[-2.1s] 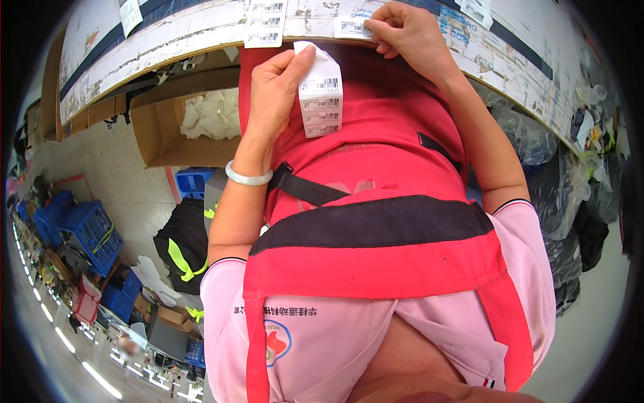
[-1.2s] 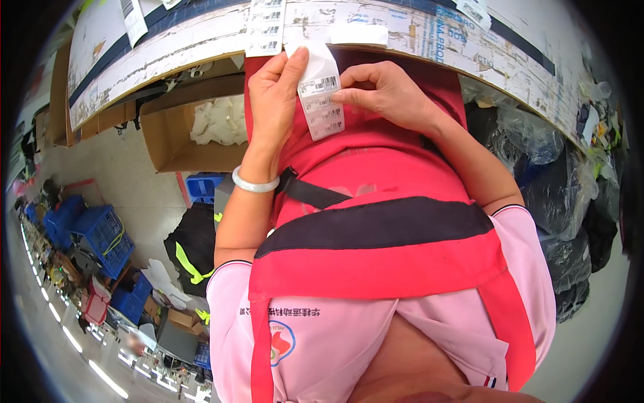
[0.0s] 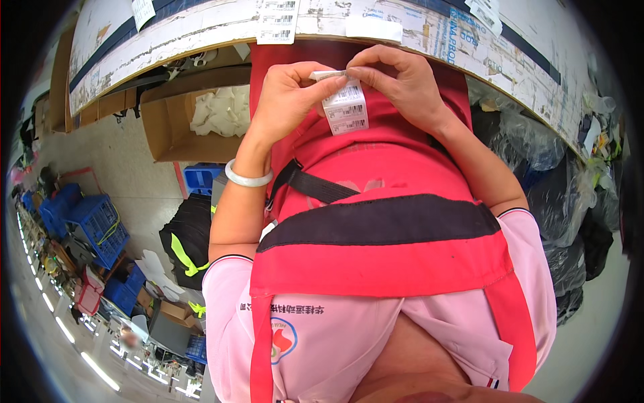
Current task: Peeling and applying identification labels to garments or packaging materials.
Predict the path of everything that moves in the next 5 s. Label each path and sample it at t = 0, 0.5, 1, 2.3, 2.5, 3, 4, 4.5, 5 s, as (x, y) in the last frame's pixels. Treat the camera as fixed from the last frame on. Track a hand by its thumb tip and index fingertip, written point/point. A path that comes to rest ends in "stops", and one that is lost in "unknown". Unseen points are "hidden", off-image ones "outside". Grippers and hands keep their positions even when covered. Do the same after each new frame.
small barcode sticker: (331, 76) (372, 26) (367, 26) (480, 21) (481, 16) hidden hidden hidden hidden
small barcode sticker: (343, 96) (341, 90) (343, 90) (349, 97) (349, 89) (340, 72) (366, 28) stops
small barcode sticker: (347, 112) (349, 109) (350, 108) (355, 112) (356, 107) (351, 95) (332, 104) stops
small barcode sticker: (350, 125) (356, 126) (357, 125) (361, 126) (363, 122) (357, 112) (336, 125) stops
left hand: (342, 81)/(343, 81) (309, 47)/(335, 72) (314, 49)/(337, 72) (336, 80)/(342, 58) (338, 73)/(347, 57) (345, 85)/(347, 70) (316, 62)/(328, 71) (320, 61)/(332, 70) (317, 55)/(335, 63)
right hand: (356, 74)/(354, 69) (393, 21)/(393, 26) (384, 21)/(385, 26) (481, 21)/(487, 25) (481, 16)/(496, 16) (363, 80)/(362, 85) (381, 24)/(380, 27) (380, 23)/(381, 28) (386, 21)/(385, 28)

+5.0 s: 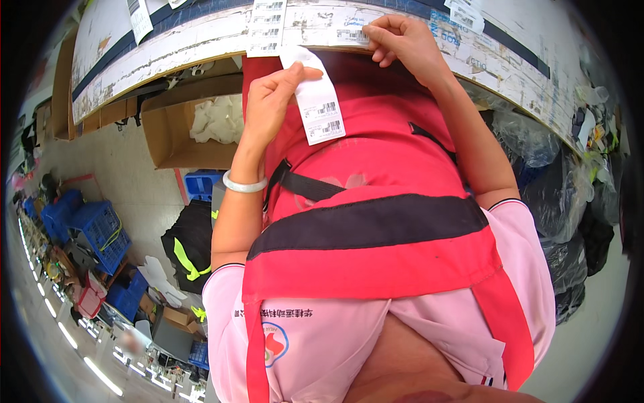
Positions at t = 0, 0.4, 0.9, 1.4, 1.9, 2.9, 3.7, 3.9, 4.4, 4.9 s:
white barcode label strip: (316, 94) (308, 87) (312, 78) (313, 79) (306, 81) (309, 81) (312, 80) (305, 79) (302, 76) (299, 73)
small barcode sticker: (352, 35) (461, 13) hidden hidden hidden hidden hidden hidden hidden hidden
small barcode sticker: (320, 110) (326, 107) (332, 94) (322, 86) (353, 32) (347, 35) (349, 35) (377, 29) (466, 14) hidden
small barcode sticker: (325, 130) (336, 125) (345, 111) (334, 104) (317, 113) (322, 115) (326, 115) (326, 111) (330, 106) (311, 85)
left hand: (301, 66)/(319, 73) (310, 93)/(316, 78) (316, 78)/(325, 67) (326, 95)/(327, 85) (304, 76)/(315, 86) (311, 81)/(322, 86) (315, 80)/(324, 85) (318, 89)/(321, 81) (314, 85)/(321, 73) (321, 94)/(323, 86)
right hand: (366, 29)/(367, 35) (465, 18)/(467, 19) (356, 84)/(355, 85) (345, 76)/(343, 73) (369, 29)/(371, 33) (363, 29)/(366, 34) (372, 31)/(370, 35) (396, 24)/(392, 29) (462, 16)/(470, 20) (334, 84)/(333, 87)

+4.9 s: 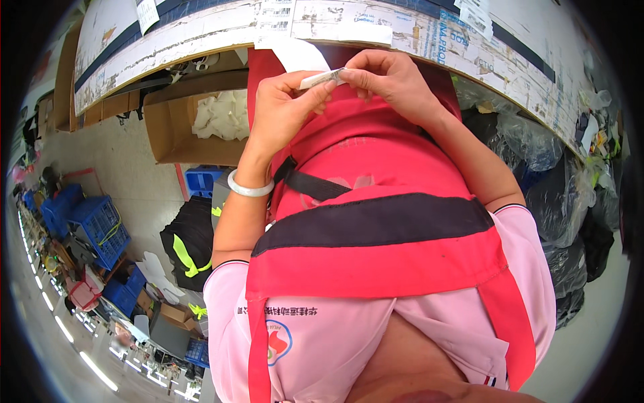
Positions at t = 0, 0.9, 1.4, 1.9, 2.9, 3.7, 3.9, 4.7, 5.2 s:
white barcode label strip: (310, 65) (313, 75) (314, 76) (314, 77) (221, 101) hidden hidden hidden hidden
white barcode label strip: (276, 10) (276, 10) (276, 10) (276, 10) (276, 10) (276, 10) (278, 12) (280, 84) (306, 91)
small barcode sticker: (322, 78) (361, 29) (359, 29) (358, 31) (473, 17) hidden hidden hidden hidden
small barcode sticker: hidden hidden hidden hidden hidden hidden hidden (250, 62) (307, 56)
left hand: (331, 87)/(333, 79) (321, 77)/(330, 84) (324, 79)/(333, 87) (323, 80)/(334, 87) (225, 106)/(225, 91) (239, 107)/(239, 101) (241, 98)/(242, 91) (274, 55)/(289, 52) (322, 60)/(329, 62)
right hand: (346, 77)/(344, 80) (379, 23)/(379, 28) (375, 24)/(377, 29) (373, 25)/(375, 32) (478, 24)/(493, 21) (282, 48)/(274, 26) (283, 43)/(283, 33) (312, 108)/(316, 105) (341, 51)/(338, 53)

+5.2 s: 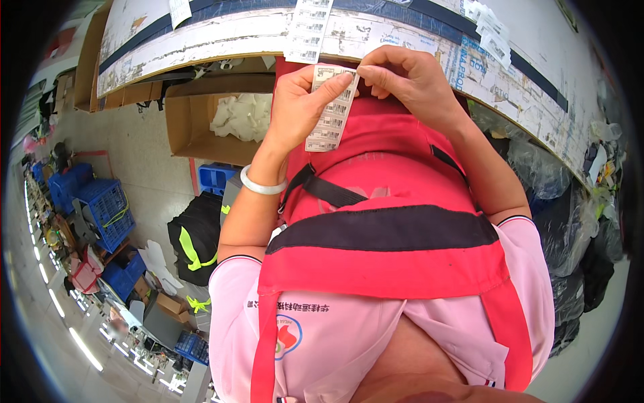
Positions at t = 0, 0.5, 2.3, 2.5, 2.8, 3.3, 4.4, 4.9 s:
white barcode label strip: (330, 107) (335, 109) (336, 102) (338, 104) (337, 105) (339, 106) (345, 101) (348, 95)
small barcode sticker: (334, 74) (340, 78) (385, 50) (384, 51) (384, 51) (383, 52) hidden hidden
small barcode sticker: hidden hidden (333, 109) (335, 111) (335, 111) (336, 112) (342, 109) (350, 110)
left hand: (347, 79)/(354, 81) (351, 84)/(353, 77) (333, 76)/(340, 74) (334, 77)/(341, 76) (334, 78)/(342, 77) (338, 79)/(344, 78) (341, 76)/(348, 74) (340, 70)/(348, 77)
right hand: (366, 72)/(363, 73) (369, 84)/(361, 88) (397, 48)/(398, 51) (396, 47)/(398, 52) (397, 48)/(398, 53) (392, 49)/(396, 54) (398, 67)/(392, 65) (368, 91)/(368, 87)

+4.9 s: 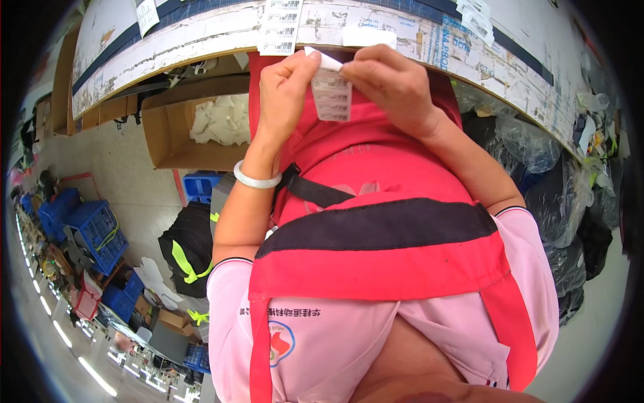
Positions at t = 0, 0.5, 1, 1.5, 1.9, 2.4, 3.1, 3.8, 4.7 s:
small barcode sticker: (330, 69) (366, 35) (363, 36) (360, 36) (359, 36) (452, 12) hidden hidden hidden
small barcode sticker: (330, 86) (328, 86) (332, 87) (332, 89) (332, 88) (329, 89) (332, 78) (334, 80) (363, 36)
left hand: (318, 58)/(327, 65) (314, 52)/(325, 63) (320, 55)/(328, 67) (321, 56)/(329, 68) (322, 56)/(329, 69) (314, 58)/(321, 70) (313, 48)/(321, 42) (339, 90)/(339, 79) (323, 63)/(334, 73)
right hand: (350, 77)/(349, 73) (383, 32)/(381, 35) (377, 31)/(377, 35) (378, 32)/(379, 37) (376, 31)/(377, 38) (465, 20)/(464, 25) (348, 88)/(349, 92) (353, 74)/(351, 73) (376, 31)/(377, 35)

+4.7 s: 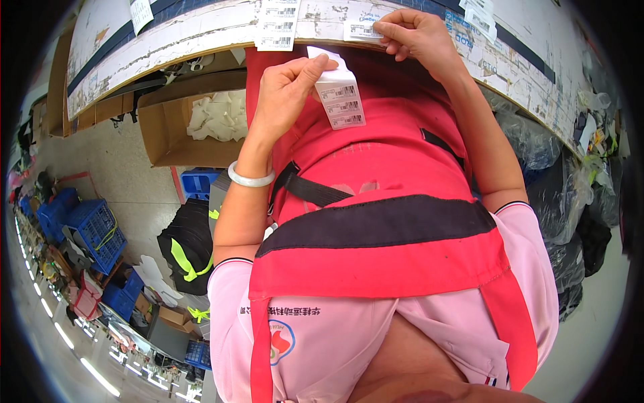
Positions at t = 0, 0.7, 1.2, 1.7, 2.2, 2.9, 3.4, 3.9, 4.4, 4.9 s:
white barcode label strip: (336, 84) (337, 83) (337, 84) (334, 82) (335, 80) (334, 82) (330, 93) (331, 93) (332, 92) (323, 97)
small barcode sticker: (364, 30) (363, 31) (363, 31) (473, 17) hidden hidden hidden hidden hidden hidden
small barcode sticker: (338, 92) (338, 91) (339, 90) (338, 94) (339, 84) (330, 76) (367, 29) (364, 30) (361, 31) (422, 7)
left hand: (324, 59)/(335, 68) (323, 60)/(335, 67) (323, 58)/(335, 66) (324, 83)/(331, 69) (320, 73)/(332, 59) (334, 79)/(338, 77) (315, 57)/(335, 74) (321, 60)/(336, 73) (322, 60)/(337, 73) (303, 62)/(331, 70)
right hand: (378, 25)/(378, 29) (380, 26)/(382, 30) (377, 26)/(379, 31) (480, 22)/(480, 25) (365, 77)/(363, 80) (357, 67)/(353, 63) (386, 25)/(387, 28) (383, 25)/(383, 31) (380, 27)/(381, 33) (461, 16)/(456, 21)

